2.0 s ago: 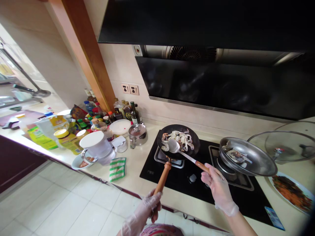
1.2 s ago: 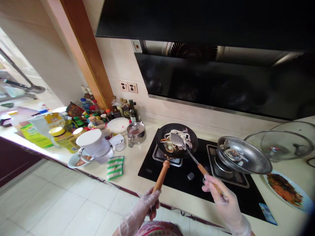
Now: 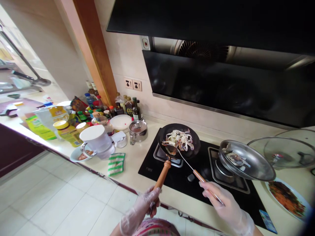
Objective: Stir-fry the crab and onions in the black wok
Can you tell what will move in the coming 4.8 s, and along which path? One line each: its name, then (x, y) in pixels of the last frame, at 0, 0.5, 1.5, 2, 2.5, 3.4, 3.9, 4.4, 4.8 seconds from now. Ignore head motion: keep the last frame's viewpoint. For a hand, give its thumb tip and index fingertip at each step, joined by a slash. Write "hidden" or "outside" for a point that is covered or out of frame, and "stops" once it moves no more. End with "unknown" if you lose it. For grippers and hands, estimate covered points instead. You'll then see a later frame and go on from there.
metal spatula with wooden handle: (190, 167) (201, 160) (194, 160) (191, 167) (187, 166) (182, 157) (209, 157) (207, 154) (203, 153)
left hand: (159, 186)/(161, 194) (159, 187)/(161, 194) (158, 186)/(160, 193) (159, 186)/(160, 194) (158, 186)/(160, 193) (158, 186)/(160, 193) (163, 187)/(160, 196) (166, 188)/(163, 192) (167, 193)/(167, 197)
right hand: (207, 193)/(199, 186) (217, 185)/(214, 179) (210, 184)/(205, 177) (210, 197)/(202, 189) (201, 191)/(196, 183) (195, 174)/(190, 170) (221, 176)/(218, 170) (216, 172)/(214, 167) (216, 170)/(212, 165)

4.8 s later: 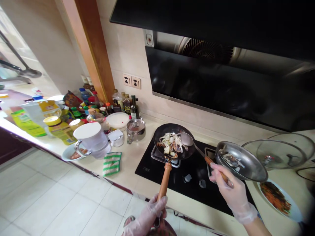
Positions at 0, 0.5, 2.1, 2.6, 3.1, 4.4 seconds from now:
black wok with wooden handle: (174, 144) (174, 144) hidden hidden (182, 144) (175, 143)
metal spatula with wooden handle: (202, 154) (199, 155) (218, 175) (225, 175) (218, 170) (210, 149)
right hand: (215, 172)/(212, 167) (208, 174)/(201, 168) (232, 200)/(220, 192) (239, 199)/(226, 192) (237, 193)/(225, 187) (227, 161)/(225, 160)

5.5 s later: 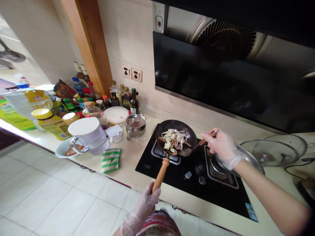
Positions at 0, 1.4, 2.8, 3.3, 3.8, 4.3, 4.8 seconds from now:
metal spatula with wooden handle: (198, 145) (187, 150) hidden (204, 149) (207, 148) (195, 159) (204, 158)
left hand: (161, 186)/(155, 182) (163, 186)/(156, 182) (161, 185)/(155, 181) (164, 178)/(155, 175) (166, 181)/(157, 177) stops
right hand: (200, 133)/(206, 137) (198, 157)/(197, 158) unknown

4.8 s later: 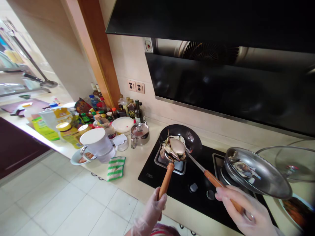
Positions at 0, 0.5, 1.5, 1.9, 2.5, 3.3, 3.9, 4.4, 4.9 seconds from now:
metal spatula with wooden handle: (201, 168) (202, 155) (208, 160) (206, 160) (194, 156) (200, 157) (216, 160) (204, 173) (206, 185)
left hand: (167, 191)/(160, 188) (165, 190)/(158, 187) (163, 191)/(158, 188) stops
right hand: (225, 198)/(219, 191) (223, 163)/(219, 162) (223, 182)/(219, 178) (221, 181)/(219, 177) (201, 167)/(200, 166) (219, 165)/(217, 164) (243, 169)/(242, 167) (231, 203)/(217, 199) (238, 226)/(224, 220)

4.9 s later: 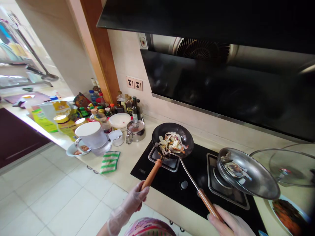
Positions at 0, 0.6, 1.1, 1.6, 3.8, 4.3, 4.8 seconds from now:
metal spatula with wooden handle: (193, 181) (192, 170) (191, 168) (190, 166) (190, 136) (199, 146) (196, 144)
left hand: (150, 185)/(147, 183) (150, 184)/(146, 182) (148, 183)/(145, 180) (150, 183)/(149, 181) (155, 192)/(153, 188) (151, 189)/(148, 186) (149, 188)/(145, 186)
right hand: (220, 221)/(205, 214) (218, 202)/(204, 196) unknown

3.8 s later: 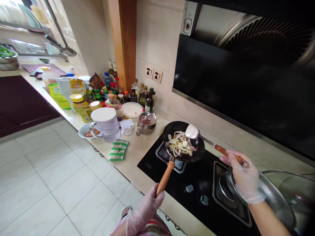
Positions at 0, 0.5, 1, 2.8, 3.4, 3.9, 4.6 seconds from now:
metal spatula with wooden handle: (212, 144) (220, 157) (213, 152) (221, 154) (231, 157) (211, 163) (212, 163)
left hand: (164, 193)/(160, 186) (160, 189)/(154, 183) (158, 187)/(151, 182) unknown
right hand: (229, 153)/(229, 153) (235, 177)/(234, 174) (227, 157)/(226, 158) (240, 153)/(241, 156) (248, 174)/(243, 171) (222, 186)/(214, 180) (231, 189)/(227, 183)

